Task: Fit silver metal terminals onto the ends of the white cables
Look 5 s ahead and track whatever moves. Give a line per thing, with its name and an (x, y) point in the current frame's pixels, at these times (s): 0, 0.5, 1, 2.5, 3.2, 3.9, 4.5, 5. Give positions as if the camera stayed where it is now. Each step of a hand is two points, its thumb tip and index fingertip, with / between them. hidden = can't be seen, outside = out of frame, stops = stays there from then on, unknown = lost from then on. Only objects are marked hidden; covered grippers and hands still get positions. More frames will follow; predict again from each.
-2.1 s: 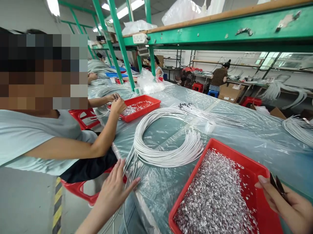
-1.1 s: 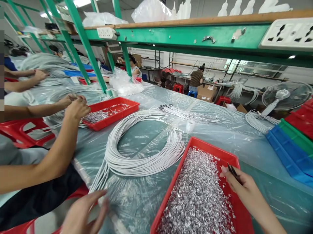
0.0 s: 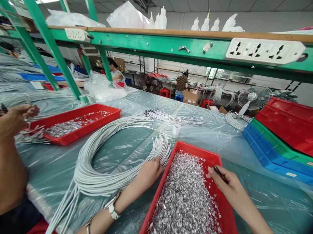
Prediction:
small dark metal snips: (220, 174) (213, 176) (200, 194) (184, 191) (182, 193) (184, 195) (184, 197) (185, 186)
pair of white cables: hidden (143, 177) (136, 192) (133, 191) (132, 191) (132, 191) (136, 191) (132, 187)
left hand: (163, 168)/(162, 164) (165, 160)/(169, 162) (176, 179)/(176, 182) (175, 189)/(175, 205) (177, 191)/(173, 200) (176, 192)/(173, 202) (176, 198)/(174, 206) (169, 187)/(168, 200)
right hand: (208, 167)/(210, 180) (202, 170)/(207, 183) (185, 188)/(191, 202) (184, 192)/(175, 189) (183, 192)/(174, 191) (180, 197)/(173, 192) (177, 202)/(171, 198) (181, 189)/(179, 186)

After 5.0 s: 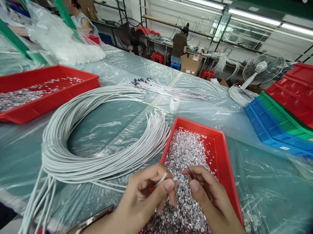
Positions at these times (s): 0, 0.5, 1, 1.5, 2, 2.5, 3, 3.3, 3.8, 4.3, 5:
small dark metal snips: (193, 176) (209, 187) (210, 186) (209, 184) (213, 184) (211, 183) (210, 183) (212, 186) (209, 181) (206, 179) (210, 173)
pair of white cables: (117, 188) (126, 190) (125, 188) (126, 189) (127, 190) (130, 191) (131, 191) (129, 189) (130, 190) (133, 192) (127, 192)
left hand: (173, 181)/(172, 197) (182, 191)/(182, 206) (183, 196)/(187, 203) (182, 194)/(184, 206) (183, 189)/(183, 208) (183, 192)/(179, 200) (182, 190)/(178, 202) (176, 196)/(180, 201) (171, 197)/(180, 197) (176, 187)/(179, 198) (175, 183)/(176, 194)
right hand: (189, 180)/(184, 174) (187, 193)/(192, 194) (190, 198)/(198, 194) (188, 199)/(197, 194) (187, 194)/(194, 194) (187, 196)/(194, 197) (185, 197)/(193, 198) (187, 198)/(192, 198) (185, 196)/(194, 196) (184, 197)/(192, 194) (193, 169)/(206, 180)

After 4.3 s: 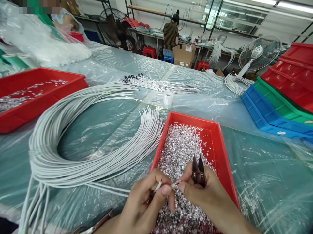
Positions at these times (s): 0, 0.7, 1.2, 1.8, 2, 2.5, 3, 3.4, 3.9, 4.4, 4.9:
small dark metal snips: (198, 171) (203, 164) (193, 174) (190, 179) (188, 184) (182, 184) (186, 184) (186, 186) (192, 188) (188, 192) (185, 175)
pair of white cables: (120, 192) (112, 193) (113, 195) (113, 194) (113, 194) (113, 194) (114, 193) (115, 192) (120, 191) (121, 192) (112, 192)
left hand: (167, 182)/(171, 192) (164, 178)/(167, 189) (169, 177)/(170, 195) (174, 186)/(169, 195) (174, 187)/(168, 194) (171, 190)/(168, 197) (173, 191)/(171, 199) (172, 194)/(171, 203) (171, 198)/(174, 205) (171, 199)/(176, 205) (163, 197)/(170, 197)
right hand: (175, 191)/(184, 187) (186, 162)/(200, 172) (179, 183)/(179, 178) (176, 186)/(177, 187) (178, 194)/(172, 189) (181, 188)/(163, 185) (184, 189)/(171, 180) (184, 195)/(169, 185) (187, 201)/(177, 194) (185, 205)/(170, 185) (186, 181)/(177, 173)

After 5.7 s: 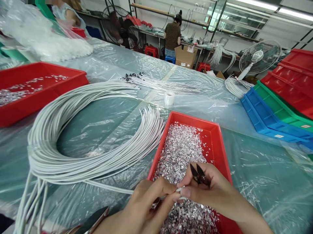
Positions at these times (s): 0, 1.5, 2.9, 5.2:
small dark metal snips: (200, 175) (197, 173) (202, 173) (223, 144)
left hand: (168, 194)/(175, 202) (174, 193)/(177, 206) (174, 180)/(178, 193) unknown
right hand: (180, 204)/(182, 192) (181, 199)/(186, 192) (181, 182)/(185, 186) (209, 150)/(208, 146)

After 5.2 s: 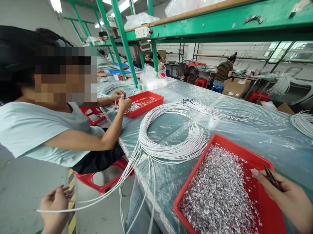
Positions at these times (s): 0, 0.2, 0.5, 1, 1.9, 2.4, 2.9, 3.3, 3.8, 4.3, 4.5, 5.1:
small dark metal snips: (272, 178) (274, 179) (264, 179) (229, 183) hidden hidden hidden (184, 169) (185, 168) (190, 176) (192, 182) (241, 217)
pair of white cables: hidden (111, 202) (111, 202) (111, 202) (127, 168) (131, 171) (135, 155) stops
pair of white cables: (154, 189) (154, 189) (154, 189) (154, 189) (155, 168) (156, 161) (166, 162) (176, 165) (183, 167) (191, 174) (195, 178) (203, 168)
right hand: (253, 178)/(251, 175) (254, 179)/(252, 175) (245, 179)/(247, 178) (209, 175)/(211, 176) unknown

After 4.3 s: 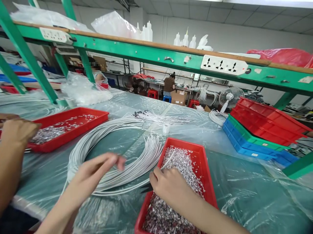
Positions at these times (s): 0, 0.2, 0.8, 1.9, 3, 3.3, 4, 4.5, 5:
small dark metal snips: (147, 188) (149, 192) (184, 194) (188, 170) (187, 169) (187, 172) (184, 172) (192, 173) (190, 180)
pair of white cables: (142, 184) (142, 185) (150, 179) (136, 180) (135, 181) (136, 182) (136, 179) (136, 181) (135, 185)
left hand: (119, 158)/(124, 173) (163, 155)/(166, 164) (175, 165)/(172, 171) (173, 167)/(172, 178) (173, 170)/(174, 181) (175, 176)/(172, 188) (169, 171)/(171, 178) (173, 170)/(171, 182) (178, 175)/(177, 185)
right hand: (158, 176)/(155, 177) (158, 180)/(153, 177) (177, 178)/(171, 173) (178, 171)/(177, 170) (180, 172)/(173, 165) (179, 176)/(173, 168) (176, 172)/(173, 176) (182, 176)/(178, 166) (188, 180)/(179, 174)

